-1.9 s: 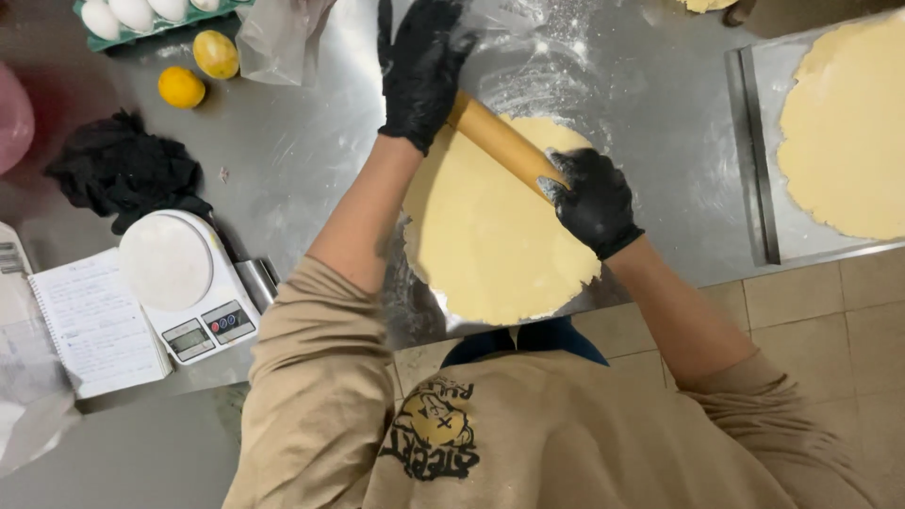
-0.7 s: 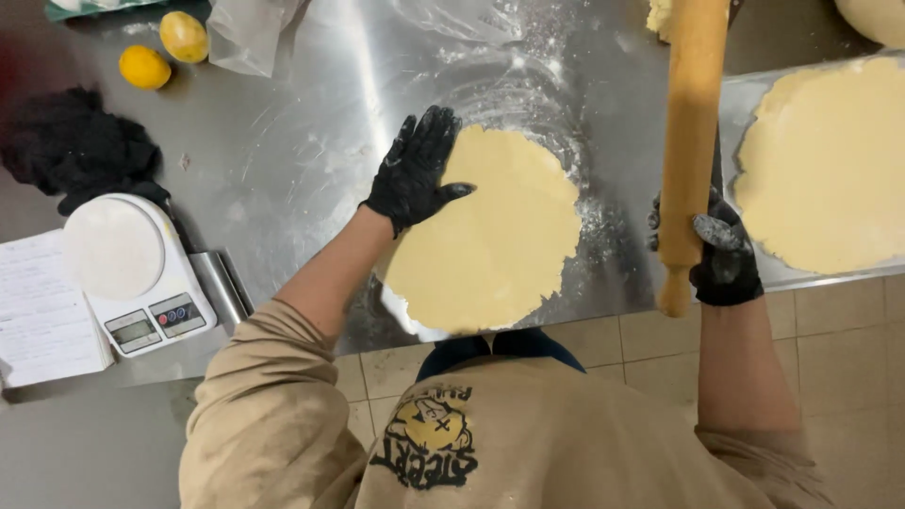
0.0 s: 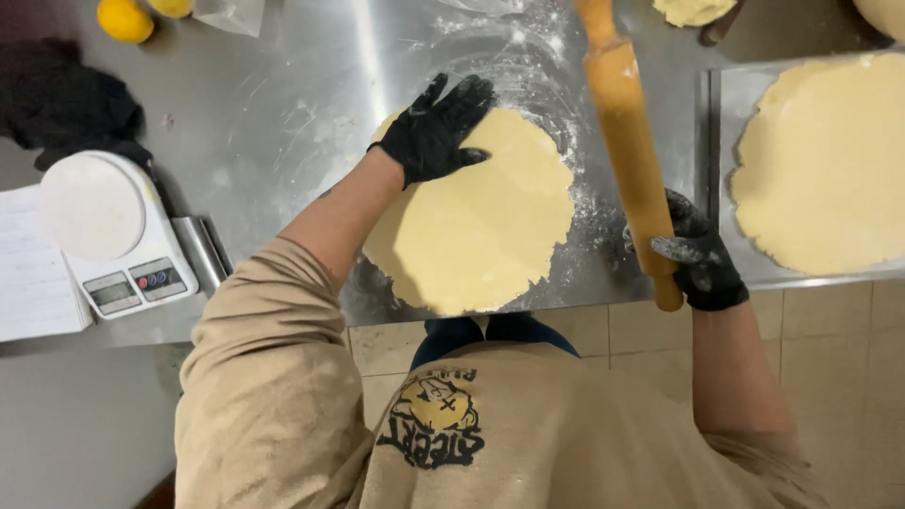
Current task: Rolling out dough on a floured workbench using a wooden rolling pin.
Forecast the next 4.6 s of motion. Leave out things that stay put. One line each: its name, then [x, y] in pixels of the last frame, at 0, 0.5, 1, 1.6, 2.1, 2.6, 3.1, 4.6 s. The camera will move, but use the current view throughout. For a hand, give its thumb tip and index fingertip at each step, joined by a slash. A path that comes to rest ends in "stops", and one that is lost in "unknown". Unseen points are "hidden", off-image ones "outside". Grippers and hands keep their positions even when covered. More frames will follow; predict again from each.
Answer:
wooden rolling pin: [631, 141] [452, 140] [441, 127] [450, 184] [446, 259] [443, 243] [454, 278] [271, 162]
round sheet of rolled dough: [471, 209] [429, 210] stops
clear plastic sheet: [488, 6] [488, 6] hidden hidden hidden hidden hidden outside
left hand: [487, 157]/[488, 92] [291, 157]/[298, 129] unknown
right hand: [655, 247]/[640, 199] [526, 179]/[523, 134] [535, 91]/[562, 37] [539, 215]/[553, 165] [518, 278]/[528, 242] [536, 246]/[534, 212] [519, 228]/[533, 182] outside

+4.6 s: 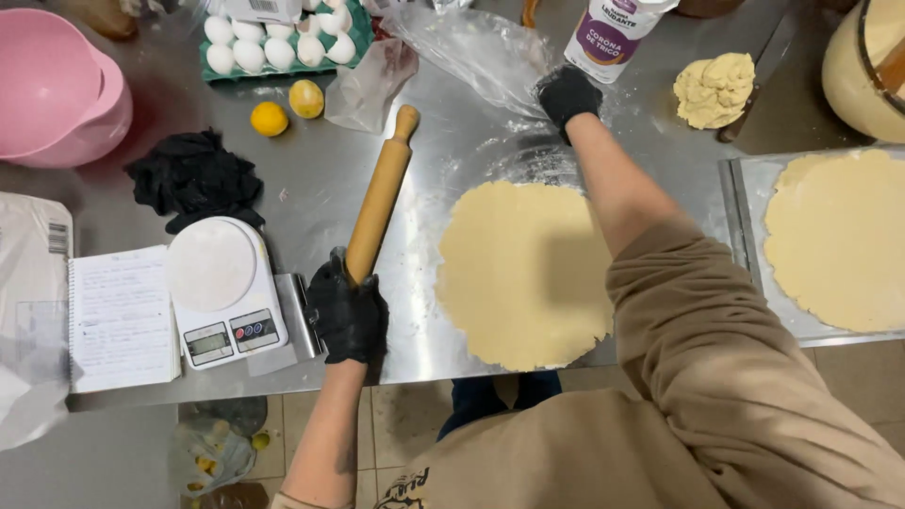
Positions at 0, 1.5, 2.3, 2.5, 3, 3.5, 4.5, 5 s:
wooden rolling pin: [376, 209] [859, 357] stops
clear plastic sheet: [474, 54] outside [822, 271] [865, 285] [833, 289] [772, 304] [830, 316] outside
left hand: [375, 280]/[342, 252] outside [839, 200]/[795, 197] [881, 304]/[874, 277] [784, 164]/[788, 163] [723, 338]/[778, 354] [681, 286]/[724, 274] [890, 181]/[877, 177]
right hand: [541, 83]/[554, 76] outside outside outside outside [819, 290]/[802, 262] outside outside

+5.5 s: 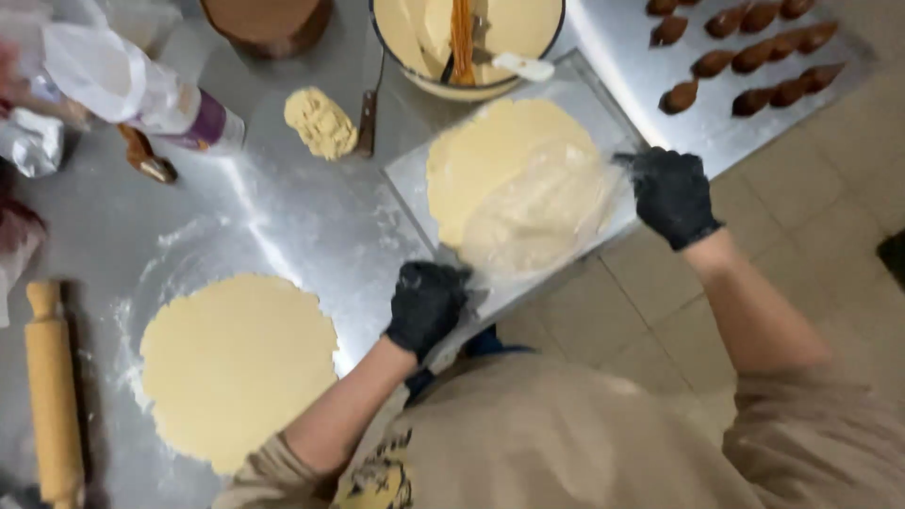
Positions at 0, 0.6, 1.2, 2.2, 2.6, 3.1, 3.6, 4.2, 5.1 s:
clear plastic sheet: [544, 212] [529, 217] [501, 245] [479, 209] [482, 231] [475, 253] [477, 255] [463, 254] [436, 240]
left hand: [458, 287]/[455, 276] [491, 279]/[504, 265] [456, 186]/[458, 142] [414, 159]/[423, 158] [467, 178]/[465, 175] [457, 179]/[459, 172] [454, 203]/[465, 193] [434, 192]/[444, 196] [391, 178]/[385, 144]
right hand: [639, 167]/[612, 157] [556, 160]/[567, 133] [562, 149]/[545, 127] [571, 147]/[544, 140] [546, 165]/[525, 155] [494, 176]/[485, 167] [490, 188]/[494, 178] [498, 190]/[486, 175] [560, 208]/[525, 202]

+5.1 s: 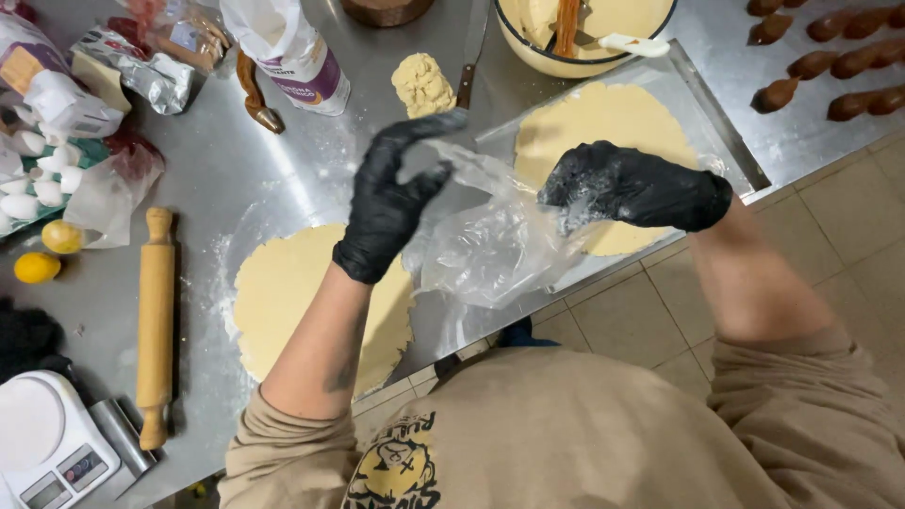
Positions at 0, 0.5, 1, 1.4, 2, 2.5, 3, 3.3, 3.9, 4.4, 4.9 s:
clear plastic sheet: [488, 233] [527, 267] [495, 288] [506, 248] [524, 244] [490, 284] [481, 259] [494, 257] [527, 276] [535, 253] [555, 212]
left hand: [456, 169]/[455, 137] [514, 239]/[512, 230] [500, 231]/[514, 223] [440, 210]/[441, 210] [491, 267]/[495, 265] [493, 265]/[503, 267] [418, 233]/[428, 236] [441, 241]/[461, 218] [497, 267]/[497, 258] [420, 203]/[432, 202] [345, 190]/[361, 204]
right hand: [614, 221]/[580, 211] [656, 194]/[610, 200] [567, 228]/[553, 228] [595, 206]/[577, 210] [597, 206]/[570, 206] [552, 266]/[544, 256] [577, 247]/[585, 243] [586, 233]/[576, 225] [628, 200]/[608, 193] [673, 182]/[660, 184] [814, 183]/[799, 209]

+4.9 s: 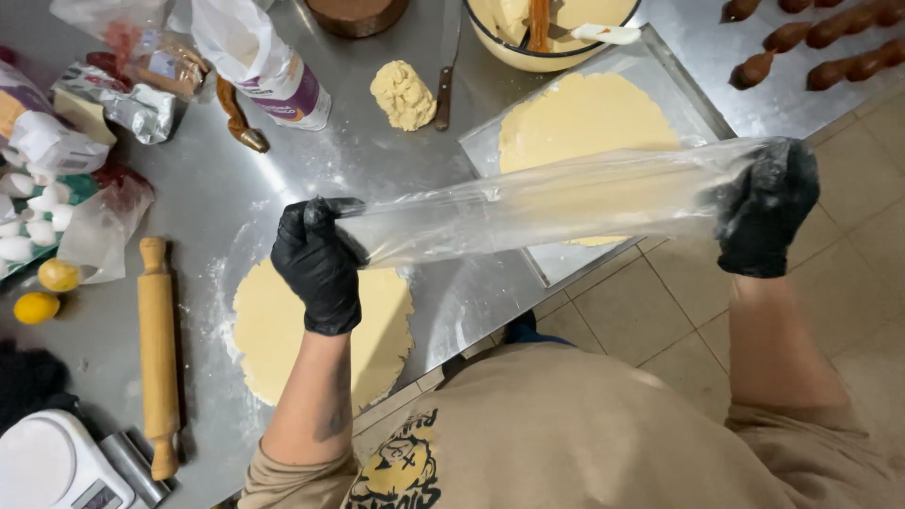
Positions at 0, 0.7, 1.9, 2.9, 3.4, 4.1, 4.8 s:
round sheet of rolled dough: [322, 328] [322, 328] [322, 328] [240, 341] [193, 334] [240, 319] [284, 317]
clear plastic sheet: [537, 205] [583, 143] [550, 175] [623, 157] stops
left hand: [315, 207]/[334, 218] [369, 151]/[382, 152] [530, 296]/[535, 271] [225, 385]/[230, 380] [222, 371]/[228, 355] [249, 366]/[267, 352] [228, 375]/[247, 363]
right hand: [786, 154]/[774, 182] outside/[872, 15] [726, 139]/[722, 83] [360, 256]/[358, 252] [323, 263]/[338, 248] [334, 275]/[330, 273] [327, 252]/[325, 268]

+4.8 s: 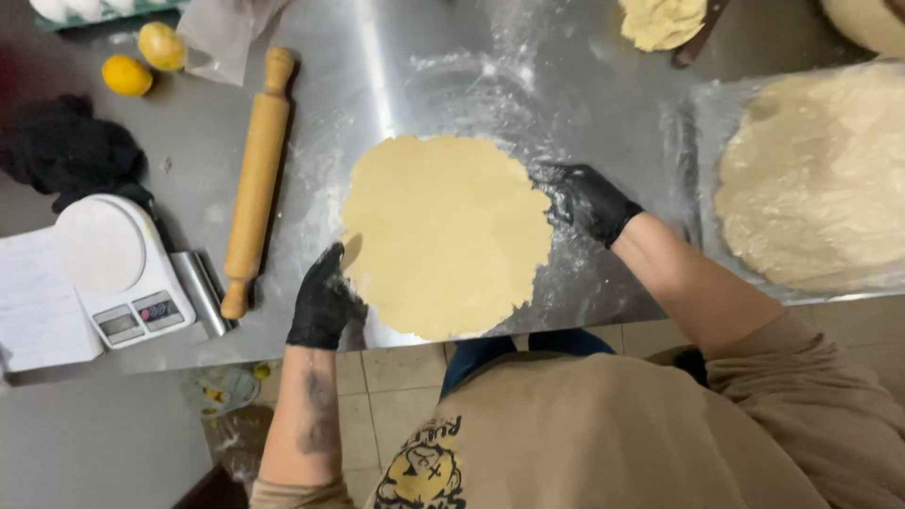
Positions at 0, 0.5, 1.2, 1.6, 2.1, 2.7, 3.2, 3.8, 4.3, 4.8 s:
round sheet of rolled dough: [447, 236] [479, 234] [476, 234] [488, 233] [681, 243] [845, 203] [850, 186] [820, 163] stops
lump of dough: [662, 21] [662, 21] [662, 21] [662, 21] [662, 21] [662, 21] [662, 21] [662, 21] outside [480, 186]
left hand: [337, 250]/[353, 240] [345, 209]/[380, 189] [361, 245]/[392, 230] [404, 261]/[419, 238] [558, 244]/[576, 205] [753, 204]/[751, 112] [789, 225]/[811, 134] [802, 211]/[818, 138] [414, 255]/[421, 235] [392, 206]/[389, 178]
right hand: [508, 167]/[486, 178] [556, 119]/[527, 159] [559, 154]/[558, 161] [555, 204]/[542, 188] [840, 289]/[810, 245] outside outside [811, 155]/[859, 91] outside [438, 206]/[437, 174]

